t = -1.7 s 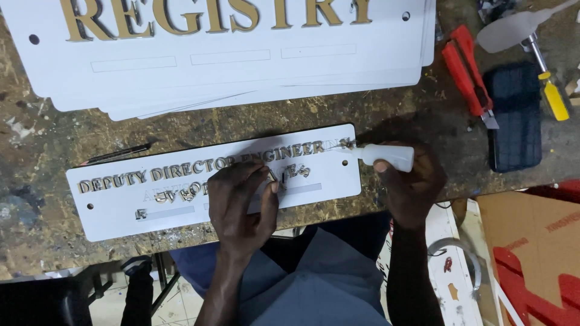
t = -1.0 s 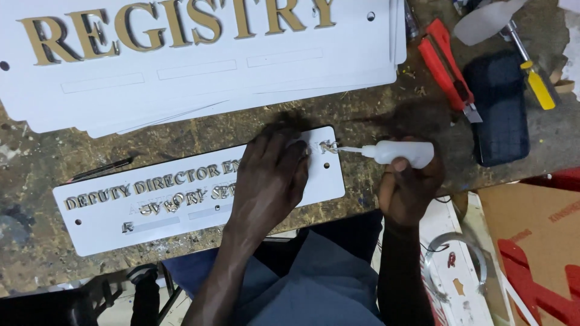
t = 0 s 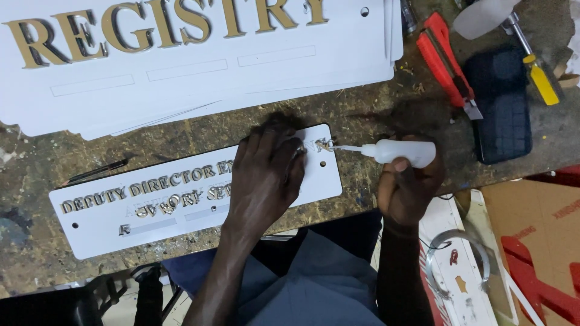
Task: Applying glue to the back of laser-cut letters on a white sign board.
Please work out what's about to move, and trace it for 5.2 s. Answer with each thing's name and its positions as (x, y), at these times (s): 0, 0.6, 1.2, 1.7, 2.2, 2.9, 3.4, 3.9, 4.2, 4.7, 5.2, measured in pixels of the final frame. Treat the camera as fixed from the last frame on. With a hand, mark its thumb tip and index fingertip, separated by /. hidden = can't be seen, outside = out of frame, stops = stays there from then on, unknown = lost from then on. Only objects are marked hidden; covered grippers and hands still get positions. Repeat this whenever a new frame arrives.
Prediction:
white glue bottle: (401, 152) (405, 152) (409, 150) (409, 151) (410, 151) (390, 156) (366, 160) (363, 159) (363, 160) (364, 160) (369, 161)
gold letter N: (321, 145) (321, 145) (321, 145) (321, 145) (321, 145) (296, 148) (263, 158) (259, 161) (256, 163) stops
left hand: (305, 156)/(299, 144) (306, 155)/(300, 143) (305, 156)/(300, 144) (301, 163)/(300, 142) (307, 162)/(306, 141) (293, 161)/(290, 148) (257, 173)/(255, 161) (256, 171)/(255, 158) (255, 172)/(254, 159) (253, 174)/(251, 160) (252, 175)/(250, 162)
right hand: (399, 159)/(411, 146) (410, 158)/(419, 145) (414, 160)/(423, 139) (413, 159)/(422, 139) (412, 160)/(424, 140) (386, 165)/(402, 152) (356, 168)/(375, 153) (354, 167)/(372, 151) (353, 168)/(371, 152) (353, 167)/(373, 152) (363, 167)/(381, 153)

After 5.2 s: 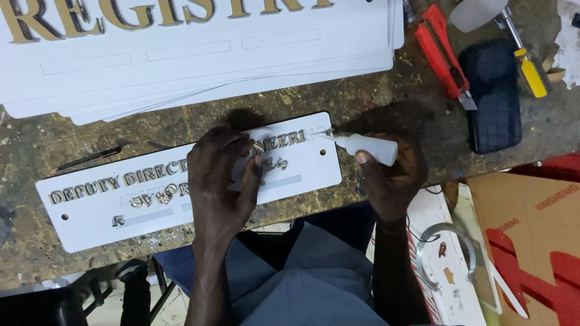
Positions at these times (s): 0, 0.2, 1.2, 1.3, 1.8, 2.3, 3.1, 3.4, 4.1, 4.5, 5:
white glue bottle: (369, 148) (372, 148) (363, 147) (365, 148) (396, 143) (402, 143) (402, 143) (402, 144) (407, 144) (414, 136) (411, 137)
gold letter N: (254, 152) (254, 152) (254, 152) (257, 151) (307, 137) (310, 131) stops
left hand: (255, 158)/(253, 145) (255, 158)/(252, 145) (256, 158)/(254, 145) (258, 159)/(256, 146) (306, 147)/(304, 137) (308, 140)/(305, 128) (313, 140)/(307, 127) (310, 141)/(305, 128) (311, 141)/(306, 128) (308, 149)/(306, 128) (316, 142)/(312, 127)
right hand: (364, 153)/(381, 140) (366, 154)/(382, 141) (356, 153)/(373, 138) (358, 153)/(375, 138) (391, 149)/(404, 134) (396, 152)/(411, 137) (397, 150)/(413, 138) (397, 151)/(412, 139) (405, 152)/(417, 137) (422, 147)/(432, 128) (419, 147)/(429, 132)

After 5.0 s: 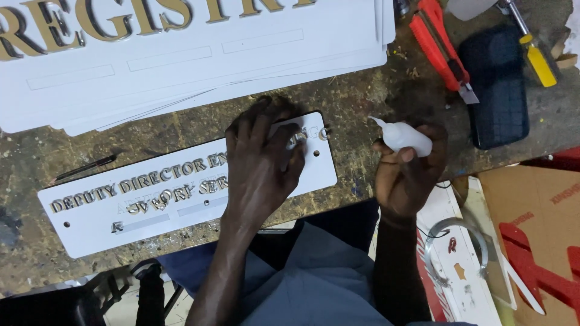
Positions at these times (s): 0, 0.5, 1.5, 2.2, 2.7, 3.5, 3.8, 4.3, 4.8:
white glue bottle: (404, 138) (403, 138) (404, 138) (402, 138) (396, 139) (401, 138) (399, 141) (393, 143) (377, 144)
gold letter G: (324, 134) (324, 134) (324, 134) (324, 134) (324, 134) (326, 134) (220, 158) (219, 189) (287, 188)
left hand: (303, 146)/(299, 131) (306, 145)/(301, 133) (304, 147)/(299, 126) (235, 150)/(237, 131) (213, 163)/(215, 152) (325, 149)/(317, 137) (216, 169)/(202, 158) (209, 208)/(198, 200) (286, 199)/(275, 190)
right hand: (412, 148)/(424, 132) (410, 148)/(424, 133) (412, 150)/(425, 132) (403, 151)/(421, 134) (401, 148)/(414, 131) (406, 148)/(419, 130) (403, 147)/(415, 132) (391, 148)/(403, 131) (369, 148)/(387, 133)

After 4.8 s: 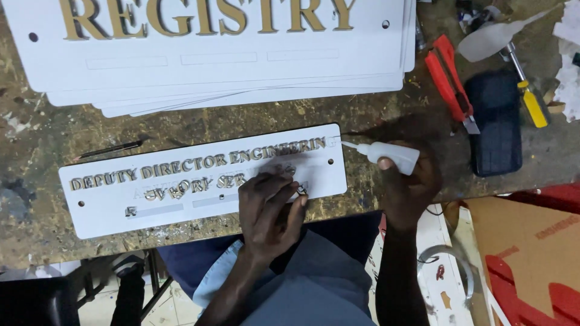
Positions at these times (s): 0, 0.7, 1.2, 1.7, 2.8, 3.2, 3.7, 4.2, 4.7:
white glue bottle: (391, 156) (383, 156) (382, 156) (384, 159) (391, 155) (397, 156) (412, 155) stops
gold letter G: (301, 189) (301, 188) (304, 187) (305, 187) (305, 187) (310, 186) (336, 143) (333, 139) (333, 138)
left hand: (305, 195)/(298, 185) (306, 190)/(300, 179) (306, 190)/(302, 179) (307, 192)/(303, 178) (307, 192)/(302, 178) (316, 190)/(310, 177) (342, 145)/(336, 137) (344, 142)/(337, 130) (341, 141)/(336, 131)
right hand: (383, 158)/(400, 148) (374, 163)/(391, 152) (372, 163)/(390, 149) (375, 163)/(391, 150) (383, 157)/(398, 149) (389, 158)/(408, 149) (405, 158)/(421, 149) stops

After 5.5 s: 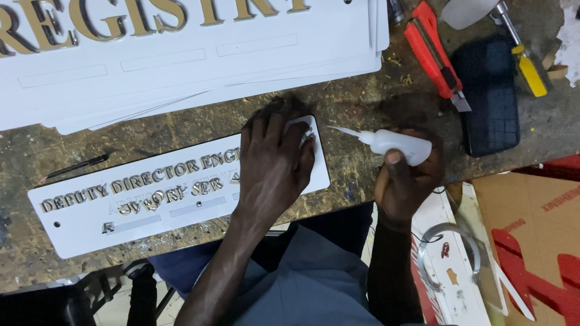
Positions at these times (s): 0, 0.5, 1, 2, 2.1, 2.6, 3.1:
white glue bottle: (398, 146) (399, 145) (396, 140) (390, 115) stops
left hand: (310, 142)/(306, 127) (312, 141)/(307, 123) (251, 158)/(248, 138) (312, 214)/(316, 201) (311, 213)/(317, 201) (305, 205)/(313, 200) (306, 204)/(312, 199)
right hand: (391, 151)/(412, 136) (392, 153)/(412, 140) (389, 152)/(411, 140) (360, 159)/(373, 155) (325, 155)/(330, 144) (300, 148)/(293, 122) (300, 147)/(292, 128)

